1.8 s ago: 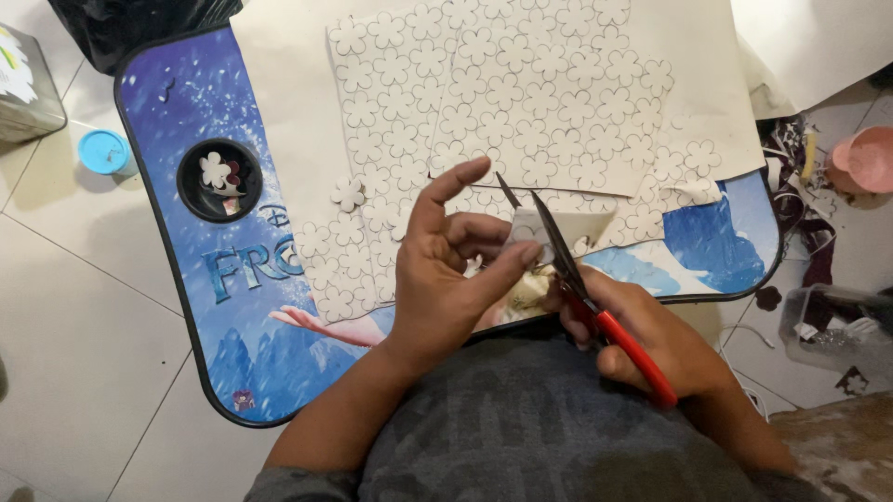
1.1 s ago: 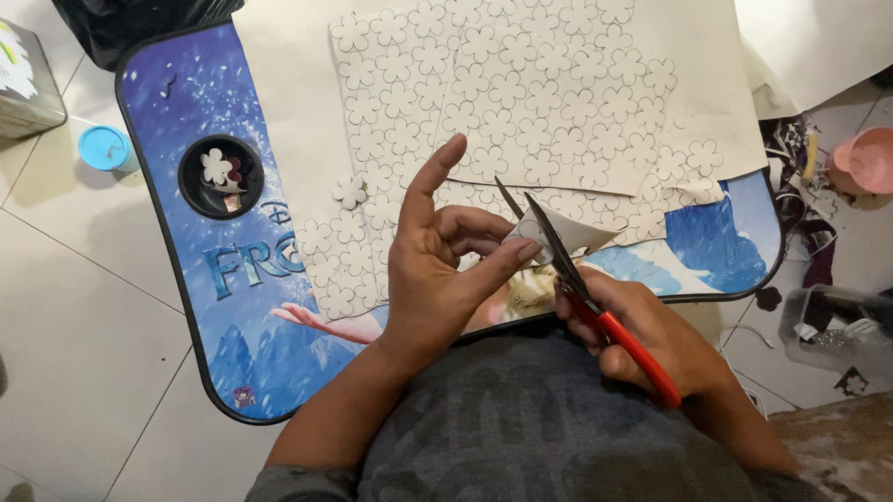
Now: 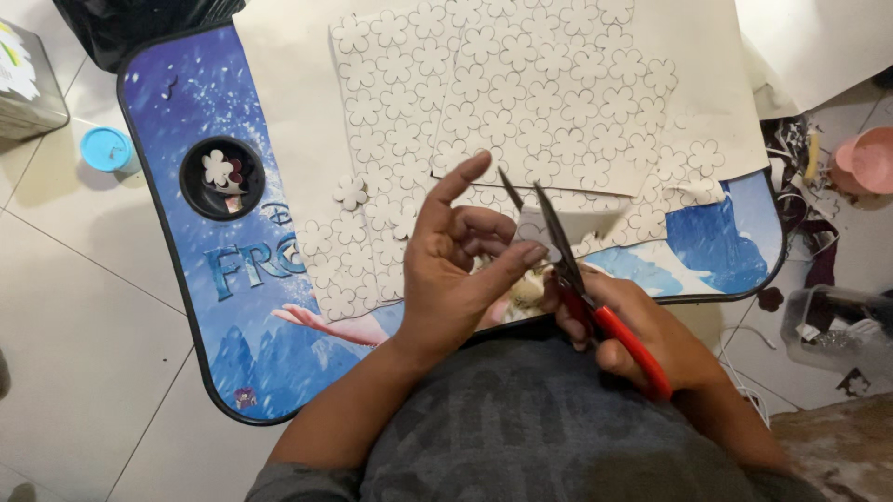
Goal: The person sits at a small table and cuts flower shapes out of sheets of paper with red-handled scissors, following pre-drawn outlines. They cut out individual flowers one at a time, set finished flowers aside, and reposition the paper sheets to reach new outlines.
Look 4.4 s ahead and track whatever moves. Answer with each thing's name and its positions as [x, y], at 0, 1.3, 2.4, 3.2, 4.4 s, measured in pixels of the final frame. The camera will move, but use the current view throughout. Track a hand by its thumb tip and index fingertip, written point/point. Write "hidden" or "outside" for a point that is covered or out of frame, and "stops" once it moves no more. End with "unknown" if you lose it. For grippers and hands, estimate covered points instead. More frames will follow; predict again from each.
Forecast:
small white paper flower piece: [541, 234] [544, 235] [541, 249] [518, 243] [524, 242]
left hand: [534, 250]/[484, 156] [531, 239]/[525, 220] [526, 254]/[501, 196] [497, 228]/[460, 169] [522, 255]/[488, 178]
right hand: [618, 346]/[547, 304] [595, 346]/[540, 282] [614, 343]/[551, 307] [609, 348]/[568, 326] [616, 349]/[565, 319]

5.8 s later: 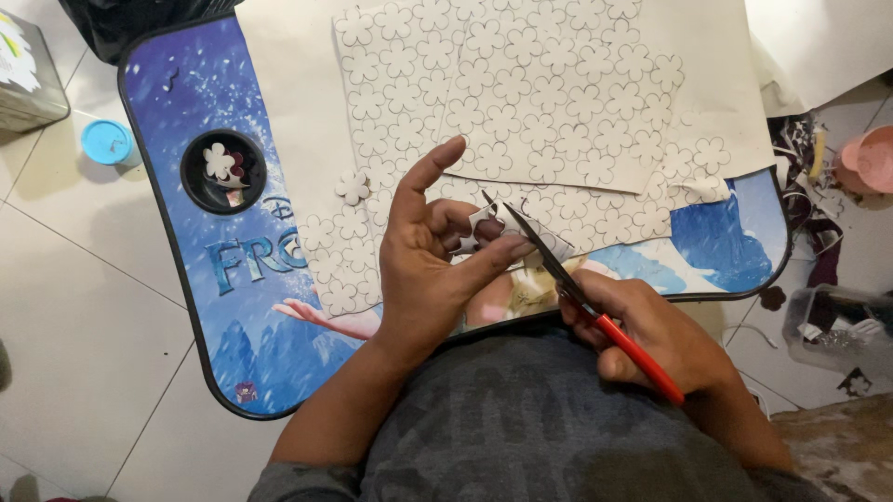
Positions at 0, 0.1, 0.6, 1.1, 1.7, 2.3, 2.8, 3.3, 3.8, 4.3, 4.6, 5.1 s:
red-handled scissors: [575, 293] [575, 293] [579, 282] [570, 271] [577, 271] [579, 275] [579, 278] [578, 281] [581, 276] [575, 268] stops
small white paper flower piece: [516, 237] [516, 237] [532, 241] [544, 234] [548, 243] [545, 245] [531, 246] [514, 239] [519, 216] [527, 208] [537, 224] [529, 218]
left hand: [518, 246]/[455, 147] [516, 245]/[454, 147] [531, 255]/[495, 170] [549, 254]/[526, 196] [547, 251]/[519, 183] [538, 258]/[506, 184] [525, 250]/[496, 179] [517, 236]/[474, 160] [484, 226]/[450, 215] [531, 227]/[517, 191] [540, 241]/[519, 190] [533, 237]/[517, 172]
right hand: [616, 362]/[574, 327] [612, 361]/[574, 328] [616, 346]/[548, 288] [605, 339]/[539, 282] [612, 339]/[545, 279] [618, 339]/[550, 295] [620, 335]/[561, 309] [617, 338]/[569, 320] [620, 338]/[574, 316] [608, 335]/[551, 292] [614, 334]/[542, 270] [609, 337]/[552, 299]

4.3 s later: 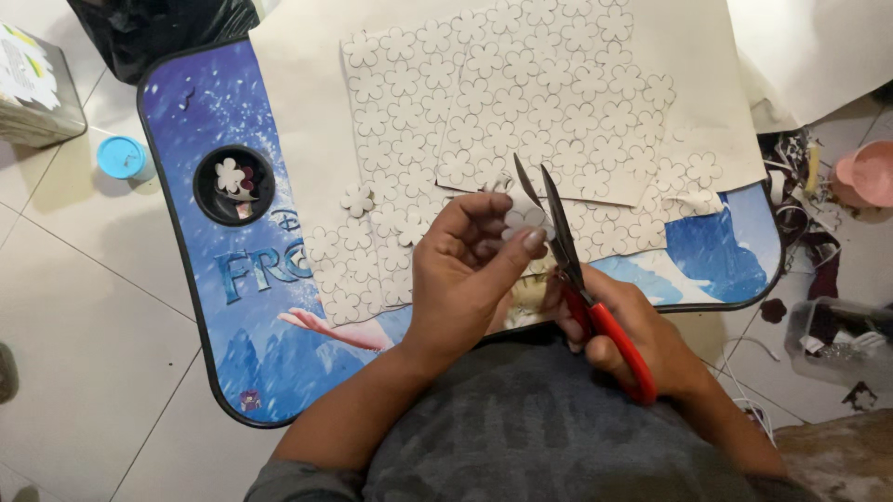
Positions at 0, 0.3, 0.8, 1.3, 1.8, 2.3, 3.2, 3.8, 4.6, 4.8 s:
small white paper flower piece: [526, 220] [535, 236] [528, 230] [522, 229] [524, 228] [522, 231] [529, 235] [536, 238] [529, 248] [531, 251]
left hand: [529, 239]/[516, 204] [538, 252]/[518, 203] [531, 249]/[515, 186] [528, 247]/[486, 164] [527, 249]/[470, 158] [514, 243]/[456, 153] [517, 242]/[452, 151] [534, 258]/[488, 165] [511, 243]/[485, 176] [511, 252]/[500, 195]
right hand: [605, 344]/[550, 303] [611, 342]/[542, 281] [605, 345]/[551, 310] [599, 349]/[550, 311] [605, 343]/[556, 317] [603, 350]/[562, 324] [608, 351]/[554, 320] [608, 350]/[547, 311] [616, 351]/[539, 290] [621, 352]/[541, 298]

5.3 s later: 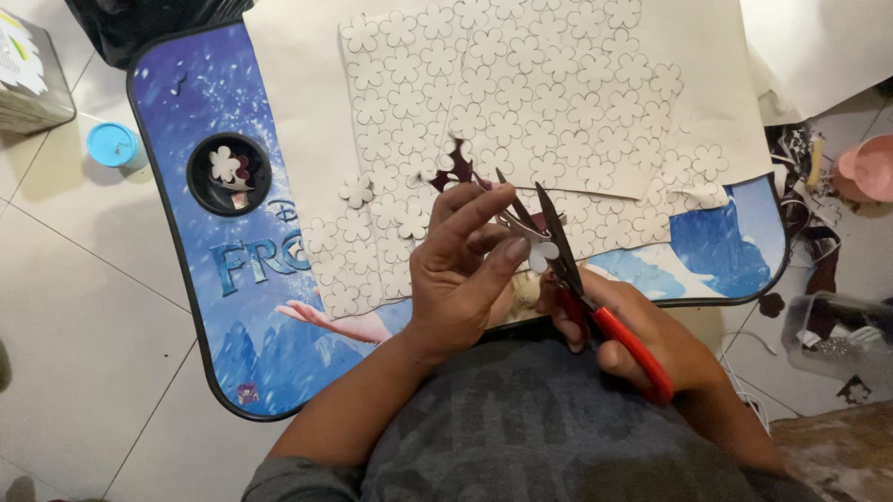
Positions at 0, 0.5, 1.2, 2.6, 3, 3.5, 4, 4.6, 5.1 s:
small white paper flower piece: [539, 250] [534, 246] [550, 259] [559, 269] [553, 266] [547, 262] [540, 257] [536, 251] [527, 250]
left hand: [519, 250]/[508, 195] [522, 243]/[509, 199] [538, 260]/[528, 194] [550, 264]/[505, 159] [541, 261]/[492, 160] [528, 255]/[482, 155] [525, 256]/[478, 161] [522, 252]/[456, 151] [516, 247]/[442, 146]
right hand: [616, 347]/[531, 285] [616, 351]/[542, 285] [614, 348]/[533, 280] [611, 362]/[543, 268] [606, 355]/[546, 297] [618, 353]/[559, 309] [613, 347]/[566, 321] [617, 348]/[573, 326] [620, 354]/[576, 331]

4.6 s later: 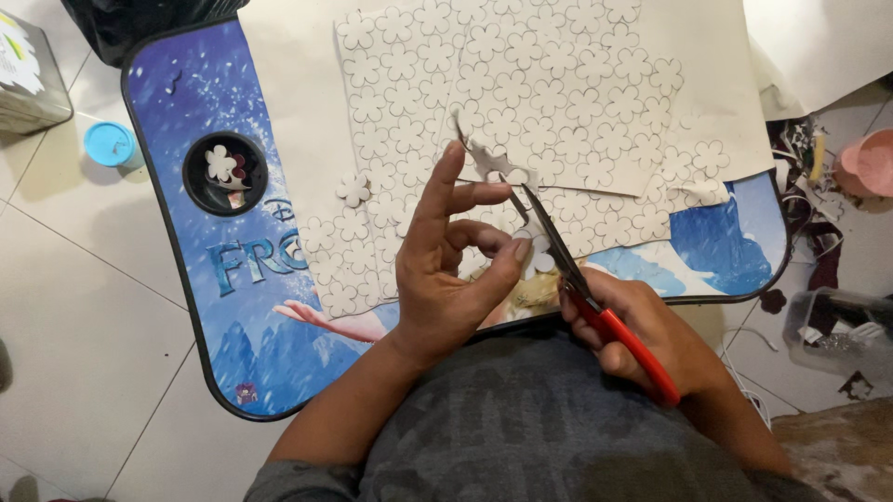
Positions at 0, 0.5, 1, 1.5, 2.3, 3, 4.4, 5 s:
small white paper flower piece: [534, 250] [526, 248] [522, 232] [539, 248] [524, 238] [521, 243] [559, 252] [564, 262]
left hand: [521, 251]/[453, 149] [515, 245]/[439, 145] [514, 241]/[445, 144] [541, 264]/[493, 158] [518, 247]/[467, 149] [511, 235]/[445, 139] [544, 260]/[510, 163] [557, 269]/[513, 160]
right hand: [616, 347]/[572, 325] [619, 353]/[575, 329] [611, 354]/[571, 320] [615, 353]/[547, 291] [610, 353]/[569, 319] [608, 359]/[576, 326] [613, 345]/[551, 298] [621, 353]/[545, 279]

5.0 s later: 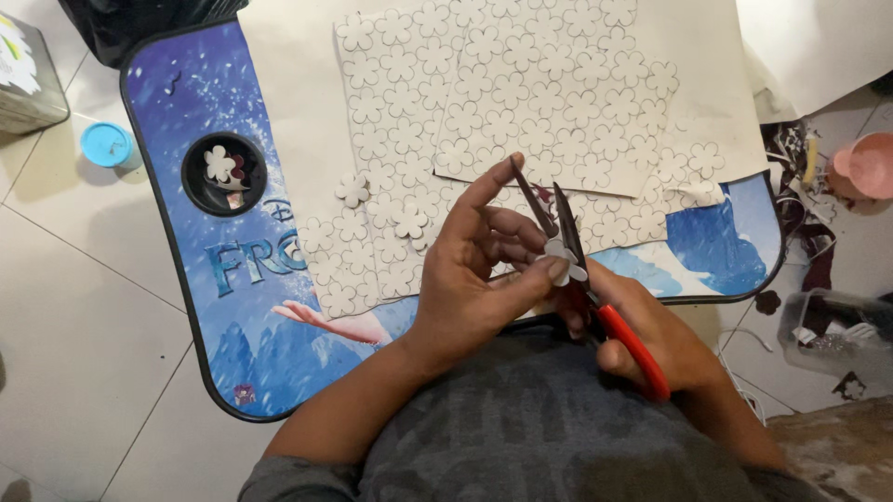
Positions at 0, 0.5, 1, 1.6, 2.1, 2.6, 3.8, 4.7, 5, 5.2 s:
red-handled scissors: [583, 286] [582, 283] [582, 286] [577, 288] [576, 290] [594, 282] [567, 278] [599, 288] [594, 286] [587, 262]
small white paper flower piece: [562, 262] [555, 261] [543, 259] [527, 259] [518, 256] [514, 252] hidden hidden hidden hidden
loose paper sheet with flower outlines: [554, 114] [554, 114] [554, 114] [554, 114] [554, 114] [554, 114] [554, 114] [506, 99] [493, 117] [508, 144]
left hand: [556, 269]/[512, 161] [543, 270]/[482, 152] [530, 262]/[469, 146] [516, 254]/[455, 142] [508, 247]/[445, 140] [504, 242]/[446, 139] [474, 147]/[452, 99] [478, 139]/[449, 67] [485, 179]/[434, 102] [497, 214]/[446, 138]
right hand: [619, 351]/[543, 280] [620, 344]/[547, 290] [618, 343]/[567, 316] [611, 348]/[568, 323] [616, 352]/[573, 327] [621, 343]/[586, 316] [557, 344]/[576, 287] [635, 348]/[589, 324] [619, 312]/[584, 316] [619, 291]/[569, 302]

